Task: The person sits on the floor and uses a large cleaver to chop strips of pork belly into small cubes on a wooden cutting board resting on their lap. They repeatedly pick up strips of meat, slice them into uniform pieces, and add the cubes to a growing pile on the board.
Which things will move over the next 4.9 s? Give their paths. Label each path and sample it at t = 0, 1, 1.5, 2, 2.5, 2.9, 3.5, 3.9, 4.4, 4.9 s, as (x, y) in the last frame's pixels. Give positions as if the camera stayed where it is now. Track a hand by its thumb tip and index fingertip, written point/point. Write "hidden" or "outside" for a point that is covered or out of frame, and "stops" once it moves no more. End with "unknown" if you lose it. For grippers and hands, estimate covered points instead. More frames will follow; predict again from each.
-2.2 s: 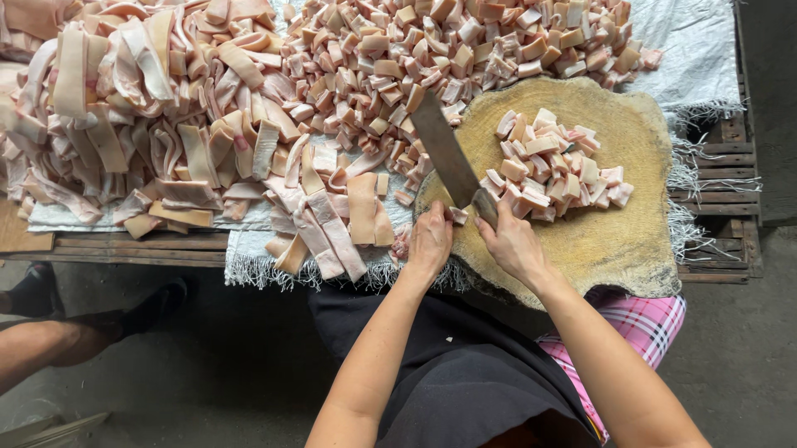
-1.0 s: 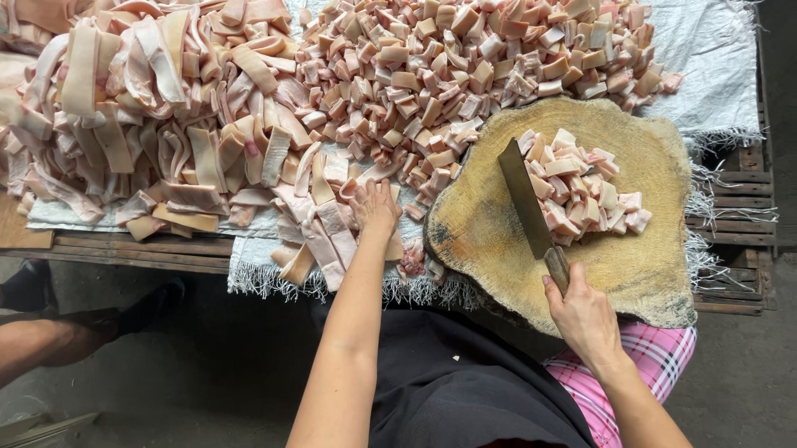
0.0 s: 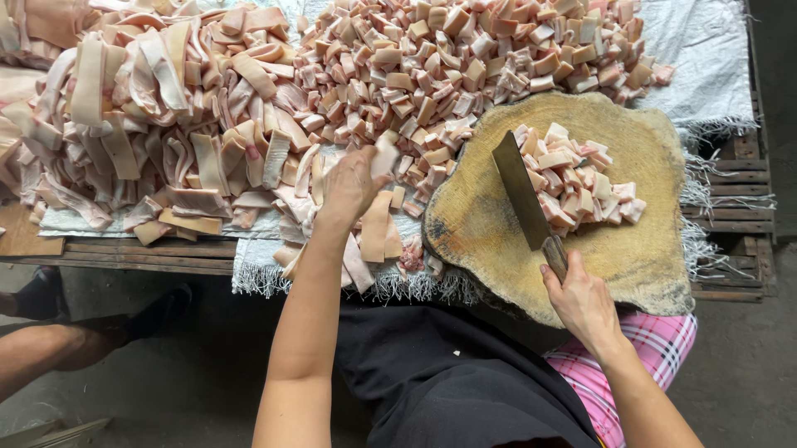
large cleaver: (526, 203) (482, 194) (486, 147) (468, 191) (467, 197) (532, 124) (480, 148) (472, 205) (497, 140) (481, 206)
long pale pork strip: hidden (453, 228) (435, 220) (424, 227) (440, 226) (445, 227) (445, 224) (448, 235) (446, 230) (444, 236)
left hand: (386, 182)/(375, 158) (417, 243)/(412, 239) (408, 233)/(403, 228) (396, 239)/(390, 233) (411, 238)/(406, 232) (423, 233)/(418, 229) (426, 236)/(421, 233) (433, 238)/(425, 235) (425, 236)/(420, 232) (427, 242)/(421, 237)
right hand: (543, 267)/(566, 264) (507, 257)/(527, 251) (526, 245)/(542, 227) (499, 249)/(515, 246) (494, 254)/(514, 244) (524, 244)/(536, 238) (498, 253)/(516, 242) (506, 270)/(520, 255) (515, 265)/(537, 246) (509, 267)/(518, 261)

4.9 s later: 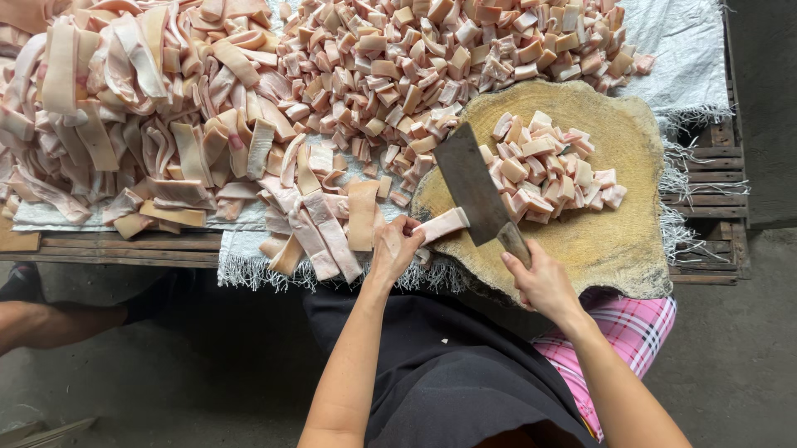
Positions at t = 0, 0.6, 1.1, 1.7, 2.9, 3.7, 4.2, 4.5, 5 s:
large cleaver: (477, 194) (462, 198) (437, 169) (517, 173) (550, 95) (659, 177) (575, 151) (498, 80) (515, 42)
long pale pork strip: (440, 225) (452, 225) (440, 223) (446, 202) (470, 197) hidden hidden hidden hidden
small heap of pork cubes: (550, 169) (550, 169) (550, 169) (550, 169) (550, 169) (594, 163) (556, 88) outside hidden
left hand: (423, 231)/(417, 226) (429, 233)/(424, 230) (429, 234)/(426, 216) (434, 205)/(430, 195) (455, 188)/(453, 189) (525, 210)/(497, 177) (537, 179)/(524, 146) (446, 97)/(433, 60) (401, 67)/(389, 8)
right hand: (505, 255)/(513, 249) (490, 263)/(508, 255) (465, 224)/(484, 215) (546, 241)/(563, 237) (535, 231)/(553, 223) (637, 253)/(659, 257) (555, 222)/(575, 219) (491, 153)/(504, 154) (521, 128)/(532, 126)

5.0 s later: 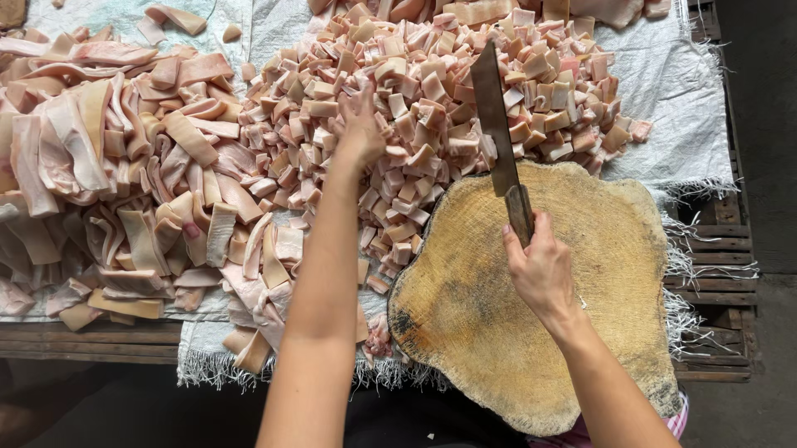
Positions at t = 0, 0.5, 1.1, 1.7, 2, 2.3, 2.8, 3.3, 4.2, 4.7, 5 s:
large cleaver: (498, 134) (509, 160) (552, 270) (548, 262) (555, 259) (554, 265) (508, 285) (465, 286) (572, 297) stops
wide pink pork strip: hidden hidden hidden hidden (329, 328) (367, 412) (444, 349) (434, 360) (428, 373) stops
left hand: (377, 139)/(362, 80) (424, 127)/(397, 97) (405, 153)/(405, 114) (362, 318)/(332, 283) (335, 315)/(343, 309) (376, 357)/(380, 351) (405, 314)/(403, 301) (406, 320)/(403, 307) (482, 279)/(477, 270) (478, 271)/(467, 276) (480, 269)/(473, 257)
right hand: (507, 229)/(518, 222) (520, 267)/(528, 255) (560, 354)/(579, 348) (555, 337)/(575, 328) (561, 336)/(577, 334) (557, 340)/(574, 337) (529, 372)/(543, 359) (488, 356)/(507, 342) (582, 380)/(602, 371) (580, 380)/(599, 383) (580, 380)/(600, 380)

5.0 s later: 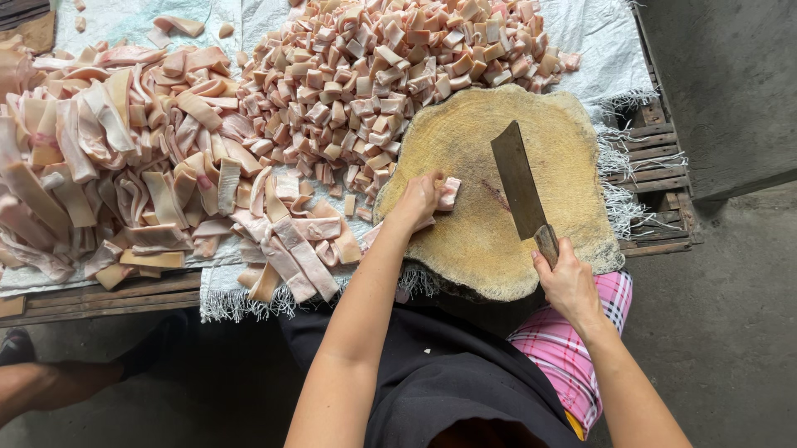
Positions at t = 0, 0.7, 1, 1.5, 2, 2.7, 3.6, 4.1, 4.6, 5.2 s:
large cleaver: (521, 189) (500, 206) (483, 231) (464, 222) (477, 231) (436, 170) (527, 183) (482, 171) (460, 190) (552, 162)
small pink pork piece: (447, 193) (471, 223) (460, 228) (454, 233) (458, 236) hidden (476, 234) (473, 237) (465, 231) (465, 205)
left hand: (448, 190)/(442, 183) (473, 219)/(467, 226) (461, 229)/(456, 232) (456, 235)/(453, 218) (452, 227)/(450, 225) (346, 261)/(350, 260) (460, 225)/(481, 214) (451, 241)/(443, 214) (460, 238)/(456, 226) (447, 220)/(450, 198)
right hand: (533, 251)/(552, 252) (518, 281)/(528, 274) (505, 303)/(516, 299) (497, 283)/(514, 269) (512, 293)/(527, 283) (463, 223)/(475, 224) (534, 250)/(554, 243) (513, 266)/(526, 256) (485, 253)/(504, 247) (551, 237)/(556, 241)

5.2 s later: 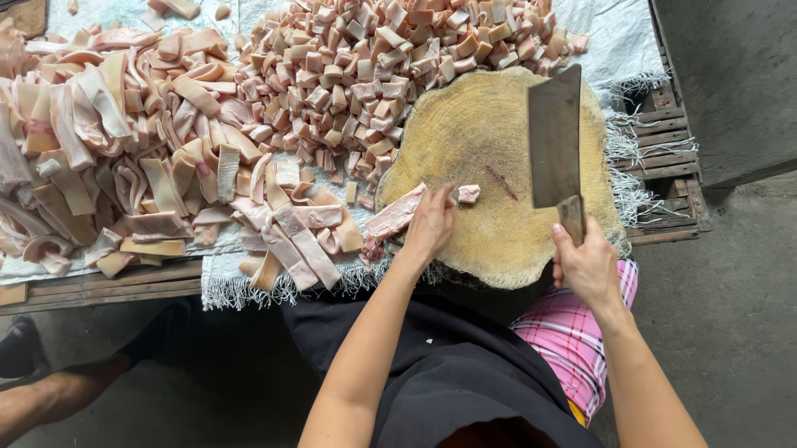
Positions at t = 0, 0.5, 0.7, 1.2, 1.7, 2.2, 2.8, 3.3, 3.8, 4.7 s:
large cleaver: (557, 149) (555, 175) (555, 175) (533, 176) (430, 197) (466, 97) (444, 116) (449, 143) (442, 176) (453, 179)
wide pink pork strip: (396, 213) (396, 213) (396, 213) (396, 214) (396, 210) (395, 208) (402, 205) (407, 204) (409, 204) (421, 202)
small pink pork piece: (467, 194) (454, 209) hidden hidden hidden hidden hidden hidden hidden hidden
left hand: (449, 209)/(452, 187) (460, 216)/(452, 205) (361, 87)/(343, 78) (378, 228)/(363, 226) (389, 219)/(383, 211) (389, 222)/(385, 217) (398, 214)/(395, 207) (403, 207)/(402, 203) (408, 206)/(407, 203) (427, 213)/(423, 193)
right hand: (555, 226)/(560, 230) (556, 241)/(570, 244) (555, 242)/(575, 242) (539, 242)/(551, 246) (461, 255)/(477, 241) (471, 222)/(485, 216) (479, 218)/(492, 212) (483, 224)/(496, 213) (478, 239)/(492, 233) (481, 238)/(497, 236)

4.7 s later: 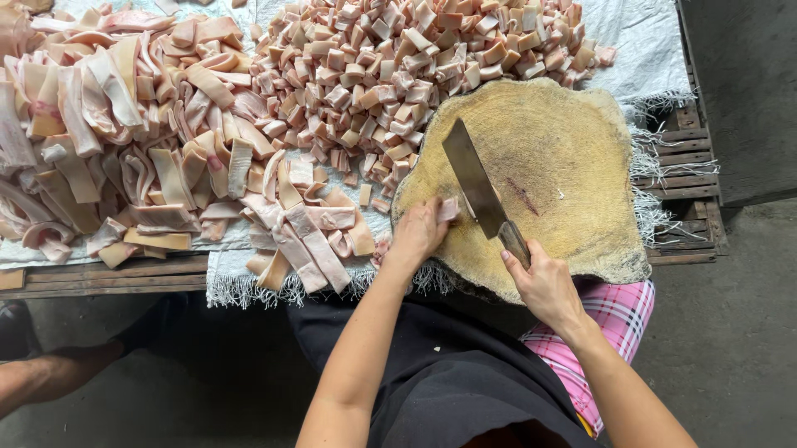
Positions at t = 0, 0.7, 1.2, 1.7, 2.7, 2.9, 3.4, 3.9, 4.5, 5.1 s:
large cleaver: (477, 187) (452, 179) (545, 175) (554, 176) (463, 186) (443, 149) (423, 173) (557, 166) (564, 180) (563, 179)
left hand: (443, 218)/(440, 197) (446, 219)/(439, 209) (457, 179)/(467, 167) (451, 179)/(451, 177) (414, 212)/(415, 213) (398, 212)/(400, 209) (429, 226)/(420, 217) (464, 194)/(441, 171) (483, 185)/(490, 186) (395, 3)/outside
right hand: (504, 251)/(518, 248) (482, 238)/(499, 239) (551, 243)/(567, 247) (555, 245)/(570, 251) (494, 268)/(506, 262) (475, 266)/(488, 252) (448, 233)/(466, 230) (562, 239)/(574, 244) (562, 250)/(578, 253) (562, 251)/(581, 251)

